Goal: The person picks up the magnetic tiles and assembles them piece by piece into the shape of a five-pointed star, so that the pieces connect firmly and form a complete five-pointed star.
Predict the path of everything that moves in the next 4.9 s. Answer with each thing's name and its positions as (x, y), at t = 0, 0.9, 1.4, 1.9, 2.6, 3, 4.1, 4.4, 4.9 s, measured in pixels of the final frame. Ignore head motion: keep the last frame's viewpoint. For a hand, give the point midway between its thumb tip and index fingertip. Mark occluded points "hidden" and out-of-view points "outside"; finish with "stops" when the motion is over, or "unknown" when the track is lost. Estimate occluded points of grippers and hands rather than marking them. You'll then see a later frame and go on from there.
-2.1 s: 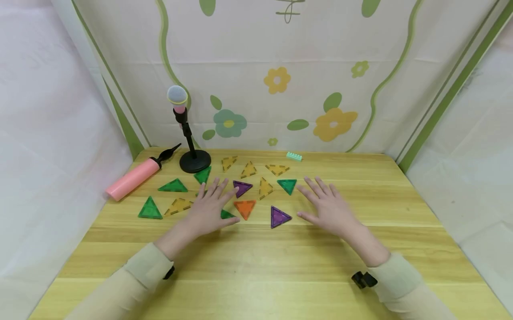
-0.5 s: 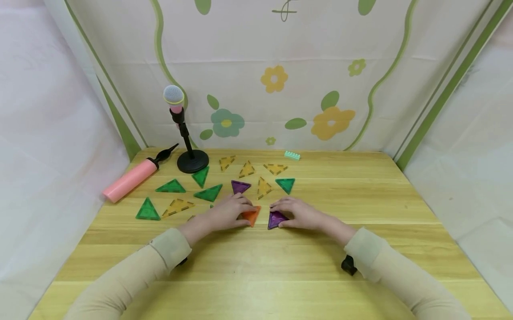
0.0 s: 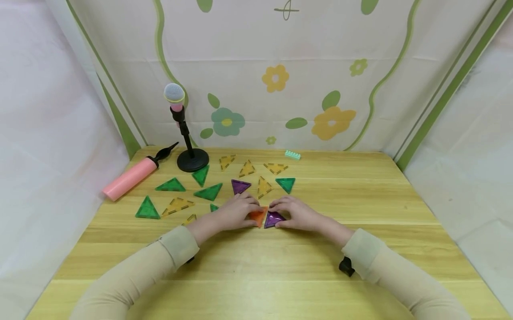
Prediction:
orange triangle tile: (258, 216) (259, 216) (260, 216) (260, 215) (260, 215) (260, 215) (261, 216) (263, 221) (265, 225)
purple triangle tile: (273, 219) (273, 218) (273, 218) (273, 218) (273, 218) (273, 218) (275, 220) (277, 224) (280, 227)
teal triangle tile: (285, 184) (286, 183) (286, 183) (293, 192) (292, 205) (288, 210) (286, 212) stops
left hand: (262, 219) (261, 219) (260, 218) (260, 217) (260, 217) (260, 217) (244, 191) (238, 186) (239, 187)
right hand: (272, 220) (287, 185) (286, 185) (289, 194) (289, 210) (285, 214) (286, 217) (287, 220) (292, 219)

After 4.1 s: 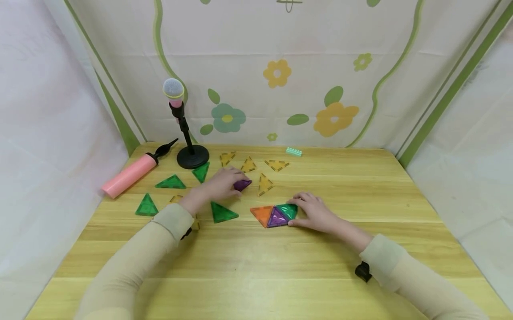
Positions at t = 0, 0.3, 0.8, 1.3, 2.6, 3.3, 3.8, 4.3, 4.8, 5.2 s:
orange triangle tile: (262, 214) (264, 219) (266, 223) stops
purple triangle tile: (242, 184) (241, 184) (241, 184) (240, 182) (279, 195) (282, 204) stops
left hand: (245, 189) (239, 184) (240, 185) (238, 182) (281, 189) (284, 198) (273, 187) (241, 192) (200, 211) (193, 223)

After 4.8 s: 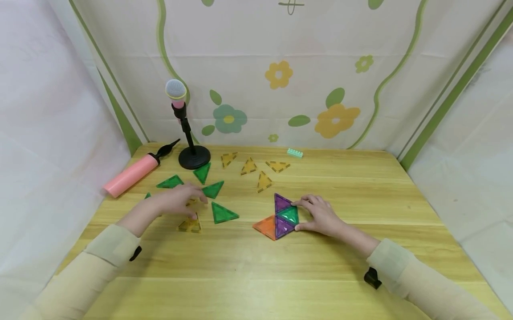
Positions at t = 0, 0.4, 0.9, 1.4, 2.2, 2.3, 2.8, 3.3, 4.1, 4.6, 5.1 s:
pale yellow triangle tile: (191, 225) (193, 223) (193, 223) (194, 221) (203, 216) (207, 213) (236, 204) (255, 209) (261, 213) (263, 215) (267, 217)
left hand: (201, 211) (194, 223) (192, 224) (194, 222) (204, 208) (209, 204) (236, 195) (255, 200) (259, 201) (256, 181) (251, 172)

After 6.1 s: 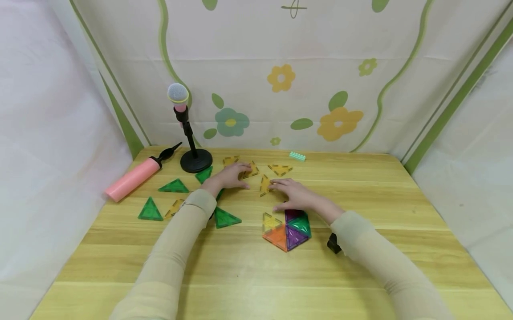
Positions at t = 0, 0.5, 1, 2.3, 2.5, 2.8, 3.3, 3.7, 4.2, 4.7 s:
amber right-triangle tile: (252, 170) (251, 172) (251, 178) (252, 184) (250, 184) (246, 184) (251, 186) (256, 186) stops
left hand: (251, 179) (250, 180) (247, 185) (250, 186) (249, 187) (243, 183) (246, 183) (253, 183) (245, 175) (230, 169)

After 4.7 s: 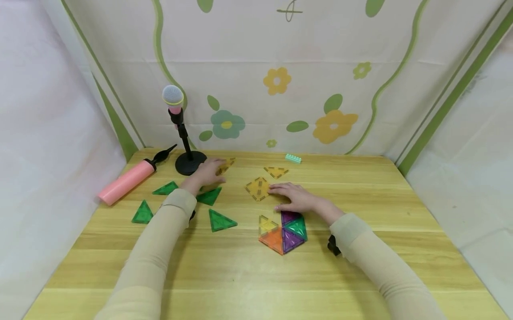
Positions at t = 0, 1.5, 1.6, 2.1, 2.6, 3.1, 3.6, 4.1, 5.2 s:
amber right-triangle tile: (227, 164) hidden hidden (229, 164) (228, 164) (234, 164) (241, 164) hidden (250, 165)
amber right-triangle tile: (276, 172) (271, 171) (270, 171) (263, 170) (260, 170) stops
right hand: (271, 201) (273, 181) (272, 181) (268, 182) (258, 181) stops

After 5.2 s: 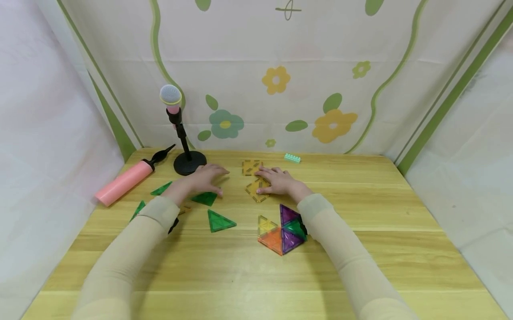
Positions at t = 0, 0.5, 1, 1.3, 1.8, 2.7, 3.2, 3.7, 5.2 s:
green right-triangle tile: (207, 198) (211, 194) (210, 195) (211, 196) (210, 197) (211, 197) (211, 198) (209, 200) (206, 212)
green right-triangle tile: (219, 222) (219, 222) (219, 222) (219, 222) (219, 222) (221, 223) (227, 230) (228, 231) (237, 227)
left hand: (225, 184) (213, 197) (212, 198) (212, 198) (212, 198) (212, 198) (212, 198) (207, 197) (201, 208)

